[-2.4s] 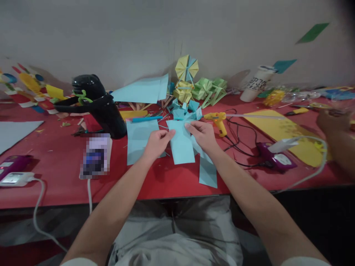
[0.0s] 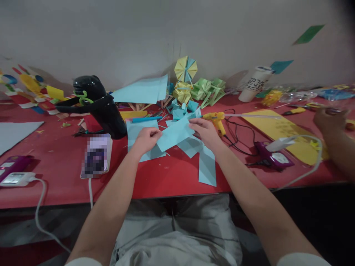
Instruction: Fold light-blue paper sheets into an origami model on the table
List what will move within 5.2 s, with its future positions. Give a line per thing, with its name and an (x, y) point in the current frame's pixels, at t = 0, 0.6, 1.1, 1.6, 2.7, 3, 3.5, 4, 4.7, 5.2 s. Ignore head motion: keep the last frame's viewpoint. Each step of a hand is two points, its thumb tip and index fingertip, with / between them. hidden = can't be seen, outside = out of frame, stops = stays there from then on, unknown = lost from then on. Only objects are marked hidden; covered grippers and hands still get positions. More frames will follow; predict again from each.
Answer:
light-blue origami paper sheet: (175, 134) (175, 146) (174, 144) (168, 136) (172, 134) (177, 137) (173, 137) (174, 143) stops
left hand: (163, 134)/(162, 138) (167, 139)/(170, 142) (163, 135)/(167, 137) (153, 129)/(155, 130) (151, 133)/(151, 134) (152, 122)/(157, 127) (169, 134)/(167, 135) (169, 132)/(172, 129) (174, 136)/(171, 131) (171, 134)/(173, 132)
right hand: (188, 125)/(188, 123) (179, 139)/(179, 142) (182, 140)/(180, 142) (185, 129)/(185, 130) (187, 127)/(186, 131) (188, 126)/(191, 132) (180, 133)/(181, 133) (180, 133)/(176, 132) (180, 134)/(176, 130) (177, 138)/(176, 132)

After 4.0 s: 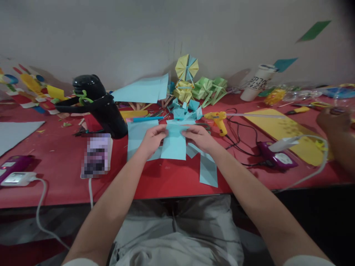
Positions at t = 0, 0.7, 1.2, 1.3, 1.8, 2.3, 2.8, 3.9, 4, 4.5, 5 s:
light-blue origami paper sheet: (175, 143) (172, 142) (175, 142) (175, 142) (174, 143) (177, 147) (180, 149) (179, 148) (179, 148) (181, 148) (182, 148)
left hand: (170, 132)/(172, 129) (174, 136)/(171, 131) (171, 133)/(174, 132) (171, 135)/(174, 132) (169, 133)/(173, 131) (174, 139)/(175, 133) (177, 141)/(178, 136) (177, 140)/(175, 142) stops
right hand: (181, 133)/(177, 132) (181, 133)/(177, 130) (178, 138)/(177, 132) (177, 139)/(177, 133) (177, 139)/(177, 136) (177, 136)/(178, 138) (178, 132)/(182, 138) (176, 140)/(181, 141) (176, 140)/(182, 141) (177, 132)/(182, 139) (177, 132)/(180, 138)

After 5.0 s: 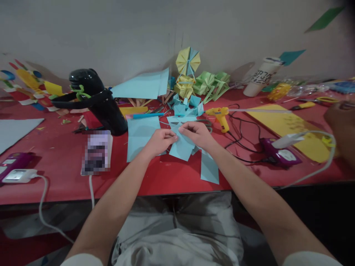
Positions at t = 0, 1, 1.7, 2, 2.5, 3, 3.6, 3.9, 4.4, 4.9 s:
light-blue origami paper sheet: (183, 145) (181, 143) (179, 138) (178, 138) (181, 133) (181, 132) (182, 130) (178, 132) (180, 134) (175, 134)
left hand: (179, 138)/(177, 140) (179, 136)/(176, 137) (174, 132)/(173, 134) (173, 131)/(174, 133) (180, 135)/(180, 130) (179, 136)/(179, 127) (174, 129)/(174, 129) (175, 133)/(174, 125) (176, 130)/(174, 127) (171, 127)/(166, 126)
right hand: (178, 129)/(181, 134) (178, 130)/(181, 134) (178, 135)/(180, 132) (179, 137)/(180, 134) (180, 134)/(184, 131) (182, 133)/(185, 130) (184, 130)/(187, 128) (182, 132)/(186, 129) (181, 134)/(184, 131) (178, 138)/(177, 134)

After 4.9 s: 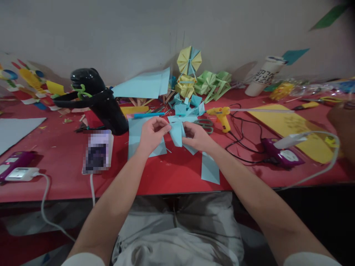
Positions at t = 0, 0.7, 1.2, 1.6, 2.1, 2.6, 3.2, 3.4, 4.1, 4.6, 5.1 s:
light-blue origami paper sheet: (176, 134) (173, 135) (173, 135) (174, 135) (175, 131) (175, 134) (176, 135) (176, 137) (174, 139) (174, 139) (173, 143)
right hand: (179, 138)/(178, 133) (176, 137)/(179, 139) (177, 136)/(181, 140) (178, 134)/(180, 138) (180, 129)/(185, 133) (177, 131)/(185, 135) (179, 127)/(185, 135) (179, 127)/(182, 133) (179, 129)/(187, 137) (179, 131)/(185, 137) (178, 135)/(180, 138)

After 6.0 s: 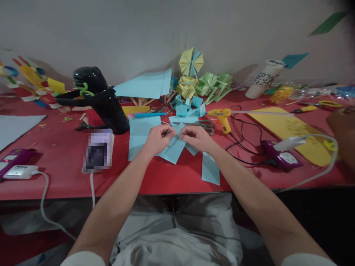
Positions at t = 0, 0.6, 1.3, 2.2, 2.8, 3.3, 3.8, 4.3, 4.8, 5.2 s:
light-blue origami paper sheet: (174, 146) (169, 141) (175, 148) (179, 142) (175, 136) (174, 132) (177, 131) (177, 134) stops
left hand: (176, 133)/(175, 137) (169, 127)/(169, 130) (173, 137)/(174, 139) (164, 133)/(163, 136) (170, 131)/(168, 130) (169, 130)/(168, 129) (175, 134)/(174, 127) (177, 131)/(176, 127) stops
right hand: (181, 138)/(182, 140) (187, 134)/(187, 136) (181, 139)/(180, 142) (187, 135)/(186, 138) (181, 133)/(179, 124) (176, 143)/(173, 138) (180, 131)/(184, 126) (179, 133)/(186, 137) (180, 130)/(181, 133) (180, 130)/(180, 135)

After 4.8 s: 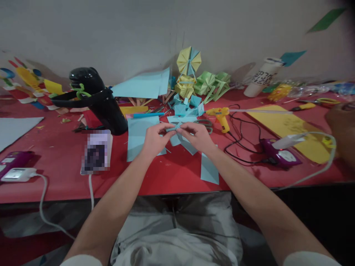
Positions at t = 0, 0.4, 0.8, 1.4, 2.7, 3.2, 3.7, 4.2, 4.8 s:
left hand: (176, 131)/(175, 128) (176, 132)/(175, 128) (177, 133)/(175, 128) (174, 129)/(173, 127) (175, 129)/(173, 131) (174, 130)/(171, 135) (176, 132)/(174, 134) (177, 131)/(172, 135) (177, 132)/(172, 136)
right hand: (178, 130)/(180, 133) (178, 130)/(179, 135) (179, 130)/(179, 135) (185, 125)/(182, 128) (180, 129)/(183, 135) (179, 132)/(183, 138) (178, 134)/(182, 139) (181, 128)/(183, 133) (185, 124)/(186, 131)

